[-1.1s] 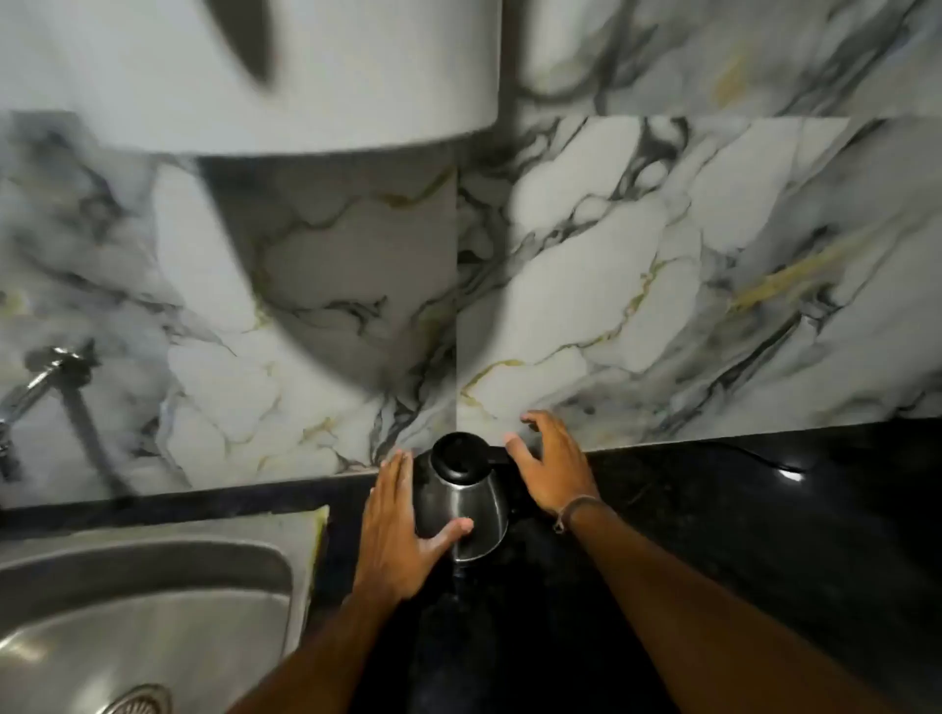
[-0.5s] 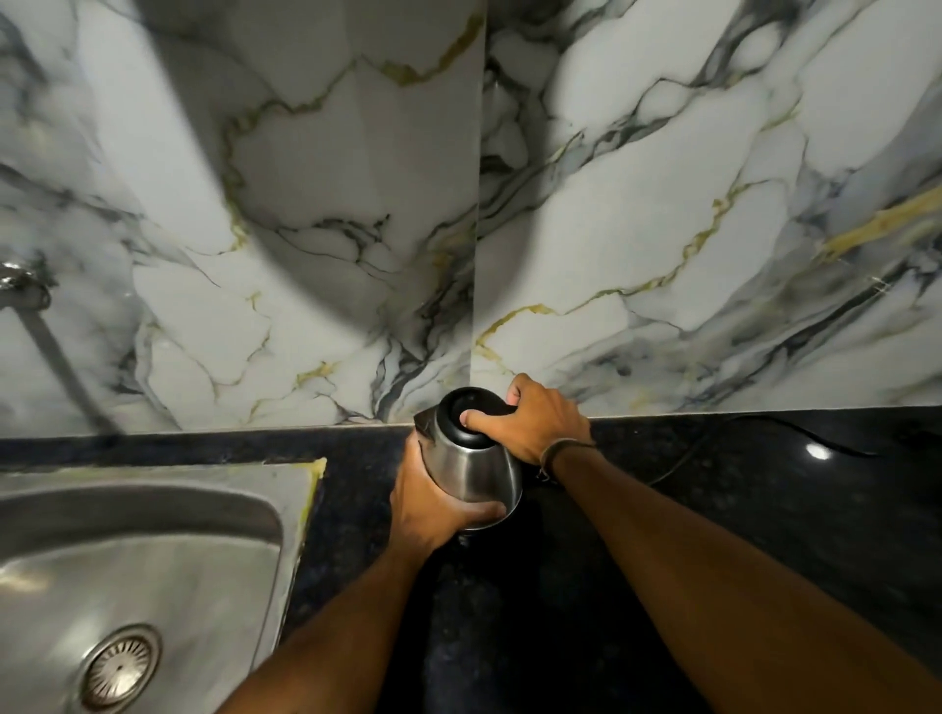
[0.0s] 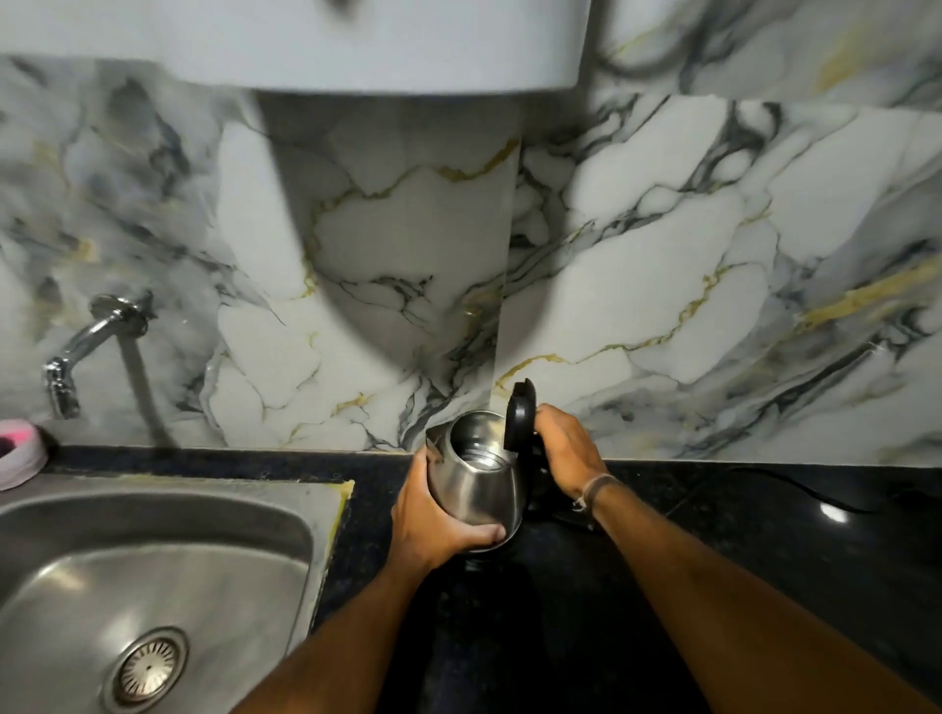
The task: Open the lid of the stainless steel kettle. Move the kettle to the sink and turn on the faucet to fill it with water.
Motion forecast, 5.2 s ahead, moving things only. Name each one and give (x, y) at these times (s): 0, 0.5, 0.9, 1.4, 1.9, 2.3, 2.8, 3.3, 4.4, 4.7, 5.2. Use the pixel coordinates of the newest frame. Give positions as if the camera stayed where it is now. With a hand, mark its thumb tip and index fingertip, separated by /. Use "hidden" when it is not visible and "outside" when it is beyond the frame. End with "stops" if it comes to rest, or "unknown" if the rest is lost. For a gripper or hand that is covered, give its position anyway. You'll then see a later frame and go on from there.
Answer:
stainless steel kettle: (478, 481) (315, 512) (103, 556) (29, 550) (21, 516) outside (2, 512) (24, 516) outside stops
black kettle lid: (520, 415) (385, 429) (142, 453) (64, 458) (54, 435) (30, 433) (36, 429) (61, 435) (28, 428) stops
left hand: (509, 538)/(440, 445) (353, 594)/(267, 455) (147, 630)/(52, 496) outside (79, 408)/(75, 393) (85, 399)/(55, 402) (90, 400)/(65, 396) (79, 414)/(78, 389) (83, 411)/(79, 389) (85, 407)/(84, 391) (86, 391)/(76, 369)
right hand: (532, 411)/(525, 441) (397, 428)/(388, 457) (175, 437)/(183, 481) (121, 458)/(97, 478) (102, 435)/(112, 457) (79, 434)/(94, 456) (77, 430)/(105, 452) (105, 434)/(119, 453) (66, 426)/(104, 449) stops

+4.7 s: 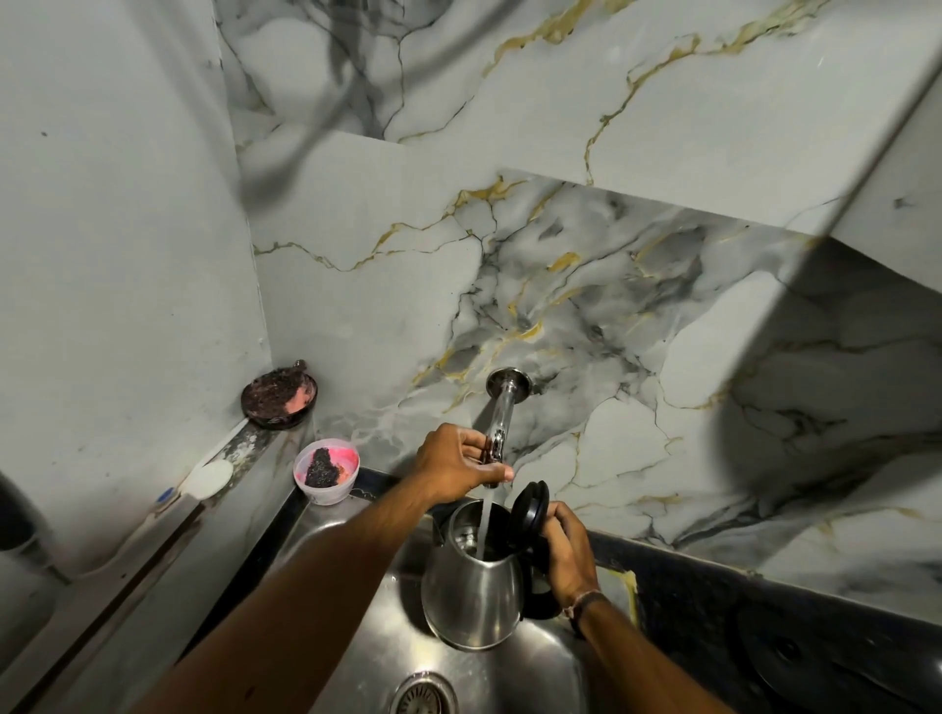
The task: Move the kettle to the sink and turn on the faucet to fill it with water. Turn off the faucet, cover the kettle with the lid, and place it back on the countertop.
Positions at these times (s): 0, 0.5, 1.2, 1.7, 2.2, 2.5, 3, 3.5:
stainless steel kettle: (474, 577) (475, 578) (497, 585) (562, 591) (736, 613) (848, 621) (871, 635) (862, 639)
black kettle lid: (528, 512) (529, 512) (545, 522) (572, 544) (748, 563) (854, 572) (879, 592) (868, 594)
left hand: (513, 480)/(495, 458) (525, 468)/(487, 434) (505, 657)/(475, 541) (571, 655)/(530, 545) (768, 683)/(691, 563) (885, 691)/(791, 567) (891, 699)/(824, 594) (893, 699)/(806, 598)
right hand: (537, 511)/(528, 527) (538, 512)/(530, 526) (553, 525)/(547, 540) (594, 548)/(611, 544) (780, 570)/(782, 566) (883, 581)/(885, 574) (914, 599)/(910, 593) (901, 601)/(896, 594)

